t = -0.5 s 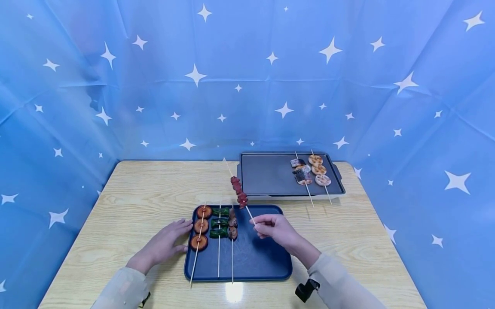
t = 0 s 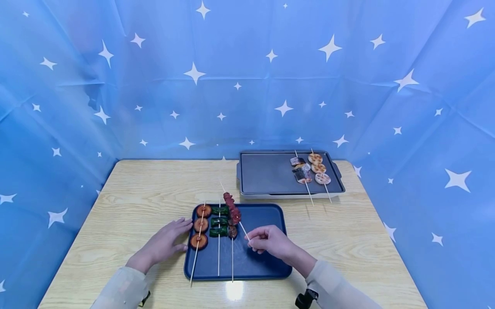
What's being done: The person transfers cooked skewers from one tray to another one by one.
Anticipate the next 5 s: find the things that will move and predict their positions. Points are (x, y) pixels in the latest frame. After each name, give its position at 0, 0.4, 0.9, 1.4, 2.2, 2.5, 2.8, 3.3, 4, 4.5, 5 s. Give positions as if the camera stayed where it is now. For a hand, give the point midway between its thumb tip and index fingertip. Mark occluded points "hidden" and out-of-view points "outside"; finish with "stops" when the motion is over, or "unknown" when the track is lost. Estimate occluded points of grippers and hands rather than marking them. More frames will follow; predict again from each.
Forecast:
red meat skewer: (232, 209) (238, 220) (244, 226) (245, 231) (243, 230) stops
right hand: (254, 241) (257, 255) (261, 263) (258, 269) (251, 269) (249, 269) (249, 270) (249, 272) (258, 255) (277, 232) (304, 220)

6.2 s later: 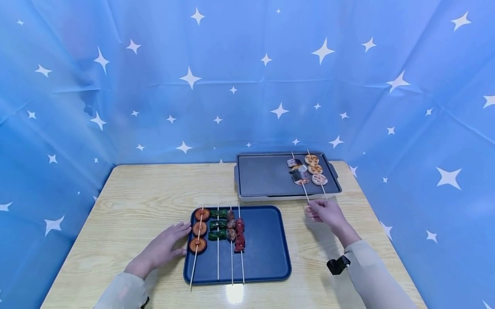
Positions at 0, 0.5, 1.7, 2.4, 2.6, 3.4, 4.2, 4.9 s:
silver fish skewer: (298, 172) (298, 172) (297, 171) (289, 169) (287, 167) (266, 177) (244, 197) (242, 223)
right hand: (315, 203) (313, 202) (311, 196) (302, 196) (298, 199) (282, 214) (269, 233) (268, 263)

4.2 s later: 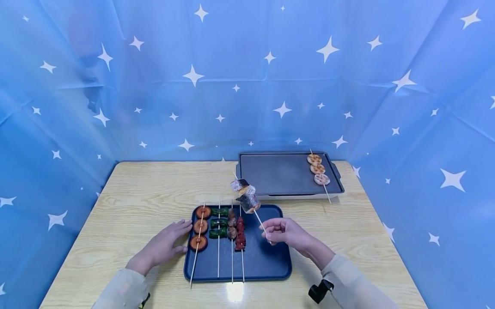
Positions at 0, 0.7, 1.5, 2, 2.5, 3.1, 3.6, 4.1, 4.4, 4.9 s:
silver fish skewer: (245, 196) (242, 221) (254, 228) (257, 227) (255, 228) stops
right hand: (270, 233) (268, 262) (278, 270) (277, 270) (267, 271) (265, 270) (264, 269) (272, 257) (287, 237) (317, 219)

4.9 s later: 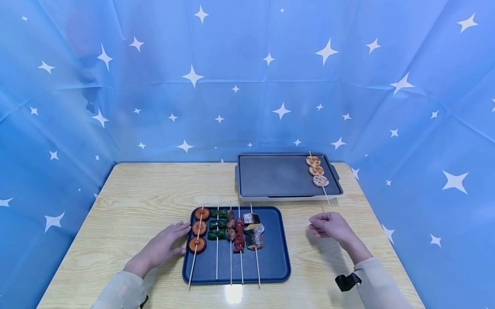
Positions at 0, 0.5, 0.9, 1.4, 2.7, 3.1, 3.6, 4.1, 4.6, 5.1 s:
lotus root skewer: (316, 171) (316, 171) (317, 171) (317, 170) (316, 169) (314, 167) (306, 163) (288, 163) (281, 185) (271, 211)
right hand: (316, 221) (330, 206) (334, 205) (334, 204) (330, 195) (327, 193) (316, 195) (301, 202) (292, 229) (295, 256)

